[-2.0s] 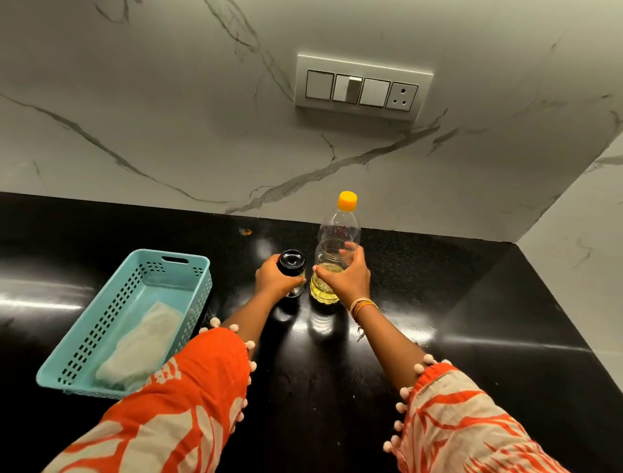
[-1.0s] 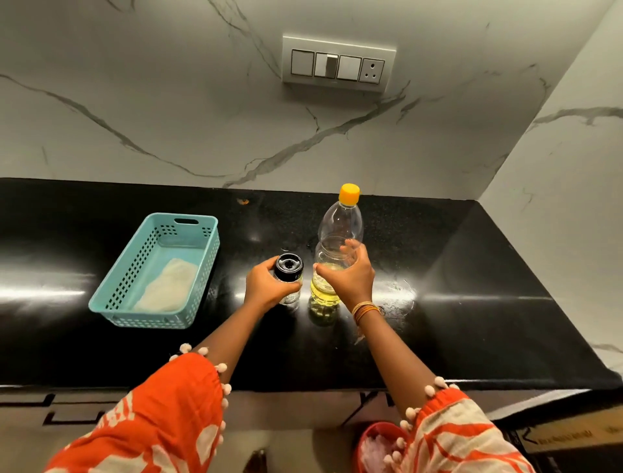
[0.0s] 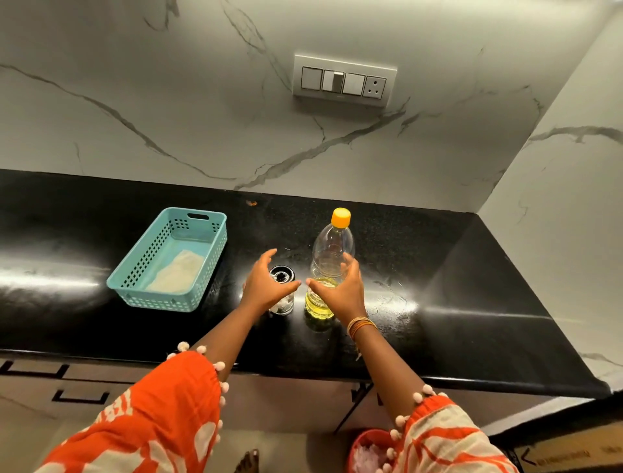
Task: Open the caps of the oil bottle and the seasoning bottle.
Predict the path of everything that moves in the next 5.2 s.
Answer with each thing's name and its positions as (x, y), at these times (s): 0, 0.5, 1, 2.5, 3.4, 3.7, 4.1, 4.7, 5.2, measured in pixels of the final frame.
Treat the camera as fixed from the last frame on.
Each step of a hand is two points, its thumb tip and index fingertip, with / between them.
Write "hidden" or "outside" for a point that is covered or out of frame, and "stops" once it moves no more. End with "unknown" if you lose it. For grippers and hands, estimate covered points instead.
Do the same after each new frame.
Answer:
yellow bottle cap: (341, 217) (338, 216) (341, 214) (343, 216) (343, 214) (344, 212) (376, 215) (375, 305) (364, 312)
left hand: (300, 282)/(276, 252) (341, 232)/(342, 215) (348, 231)/(346, 218) (350, 236)/(350, 222) (351, 237)/(350, 223) (352, 235)/(350, 221) (354, 237)/(348, 227) stops
right hand: (308, 279)/(340, 255) (342, 216)/(351, 212) (331, 213)/(342, 212) (335, 222)/(346, 192) (332, 220)/(348, 191) (338, 214)/(349, 191) (384, 216)/(372, 215) (377, 305)/(373, 303) (366, 311)/(364, 310)

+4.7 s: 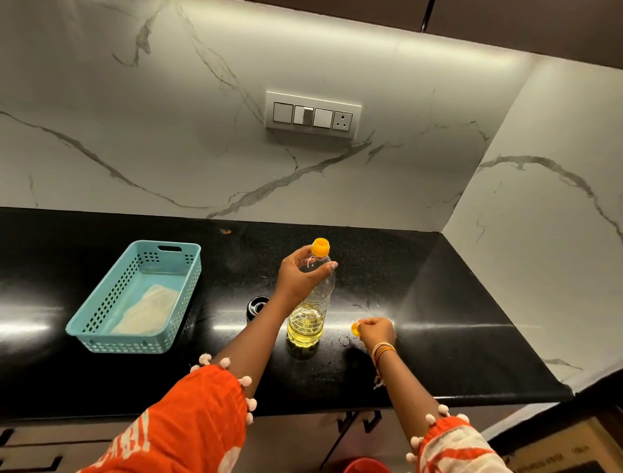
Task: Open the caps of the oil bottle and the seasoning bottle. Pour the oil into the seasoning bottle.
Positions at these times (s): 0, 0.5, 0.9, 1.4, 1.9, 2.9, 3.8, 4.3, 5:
yellow bottle cap: (356, 330) (346, 338) stops
black seasoning bottle lid: (258, 306) (258, 306) (258, 306) (258, 307) (257, 307) (262, 296) (290, 322) (333, 330) (340, 316)
left hand: (332, 265)/(327, 256) (332, 266)/(327, 258) (333, 267)/(327, 255) (295, 304)/(268, 267) (276, 323)/(259, 300) (273, 320)/(256, 298) (279, 324)/(281, 331) (300, 332)/(303, 338) (299, 328)/(292, 312)
right hand: (358, 329)/(354, 328) (348, 336)/(346, 335) (359, 330)/(353, 336) (327, 323)/(324, 331) (273, 307)/(271, 306) (272, 292)/(268, 295) (292, 329)/(282, 330) (344, 332)/(340, 333) (351, 318)/(344, 319)

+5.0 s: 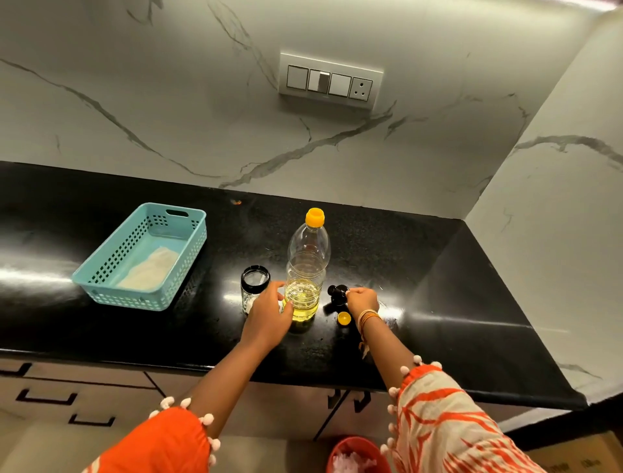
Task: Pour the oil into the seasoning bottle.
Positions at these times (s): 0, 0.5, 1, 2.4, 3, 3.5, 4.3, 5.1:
clear plastic oil bottle: (308, 265) (308, 265) (306, 266) (297, 251) (322, 261) (325, 253) (328, 241) (326, 233)
left hand: (291, 300)/(286, 285) (280, 305)/(276, 291) (261, 290)/(252, 274) (267, 290)/(260, 267) stops
right hand: (349, 297)/(342, 297) (344, 288)/(342, 279) (295, 274)/(326, 240) (293, 268)/(290, 226) (313, 279)/(294, 244) (322, 272)/(296, 242) (327, 257)/(294, 238) (322, 252)/(288, 233)

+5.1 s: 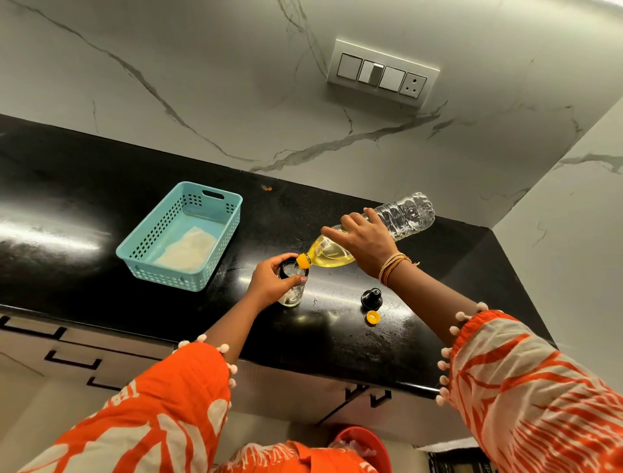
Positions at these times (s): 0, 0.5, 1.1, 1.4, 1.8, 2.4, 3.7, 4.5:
clear plastic oil bottle: (369, 232) (365, 228) (362, 221) (361, 224) (364, 222) (363, 220) (366, 230) (365, 260)
right hand: (362, 251)/(331, 228) (359, 245)/(327, 224) (354, 238)/(321, 220) (354, 242)/(320, 224) (355, 240)/(323, 221) (356, 238)/(323, 221) (360, 249)/(328, 227) (361, 272)/(337, 242)

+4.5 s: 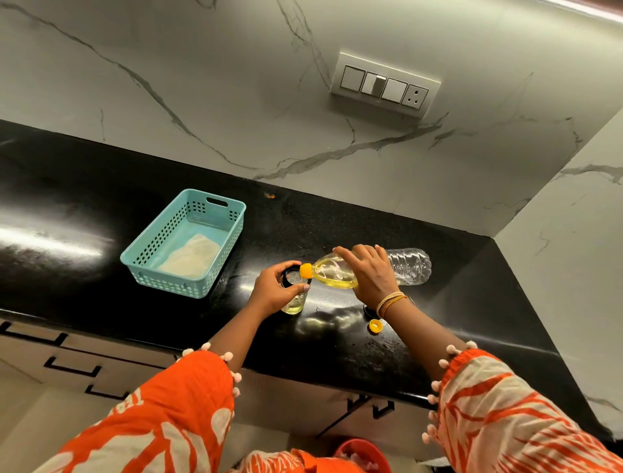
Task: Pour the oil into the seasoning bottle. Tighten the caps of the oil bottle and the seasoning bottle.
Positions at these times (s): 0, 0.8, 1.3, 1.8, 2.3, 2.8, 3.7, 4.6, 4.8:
clear plastic oil bottle: (368, 268) (351, 261) (355, 257) (348, 270) stops
yellow bottle cap: (375, 327) (375, 327) (375, 327) (375, 327) (375, 327) (375, 325) (383, 255) (377, 213) (373, 219)
left hand: (310, 289)/(303, 266) (306, 290)/(300, 267) (306, 290)/(300, 267) (306, 290)/(300, 267) (305, 290)/(300, 266) (306, 291)/(300, 266) (334, 251)/(327, 234) (374, 238)/(374, 225) (373, 238)/(373, 224)
right hand: (364, 280)/(340, 249) (342, 272)/(348, 231) (337, 256)/(373, 227) (329, 269)/(369, 239) (374, 296)/(382, 279) (369, 327)/(376, 321) (382, 257)/(379, 251) (373, 220)/(381, 208) (370, 227)/(379, 215)

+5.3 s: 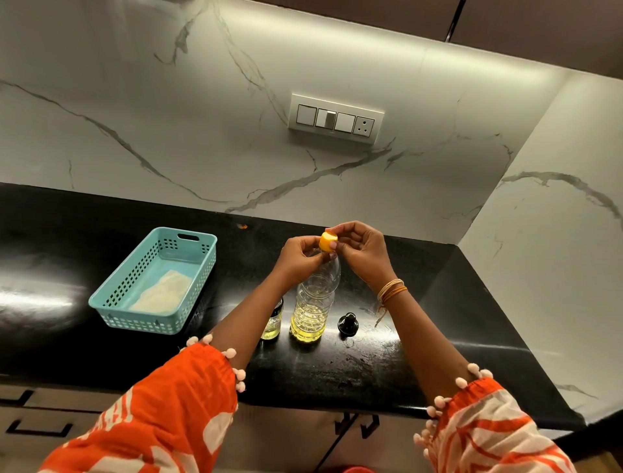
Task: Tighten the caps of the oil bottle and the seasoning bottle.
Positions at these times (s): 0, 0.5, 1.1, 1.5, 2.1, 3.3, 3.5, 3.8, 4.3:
black seasoning bottle lid: (348, 324) (348, 324) (348, 324) (348, 324) (348, 324) (346, 319) (347, 320) (340, 337) (302, 336)
left hand: (334, 256)/(334, 242) (330, 256)/(332, 241) (329, 254)/(334, 242) (330, 253)/(333, 241) (328, 255)/(334, 243) (302, 298)/(292, 269) (287, 294)/(284, 272) (274, 304)/(275, 284) (254, 317)/(253, 293)
right hand: (331, 246)/(333, 233) (320, 245)/(329, 226) (322, 243)/(330, 228) (325, 246)/(329, 226) (324, 243)/(331, 226) (345, 322)/(349, 315) (342, 318)/(349, 314) (343, 331)/(342, 326) (304, 334)/(302, 329)

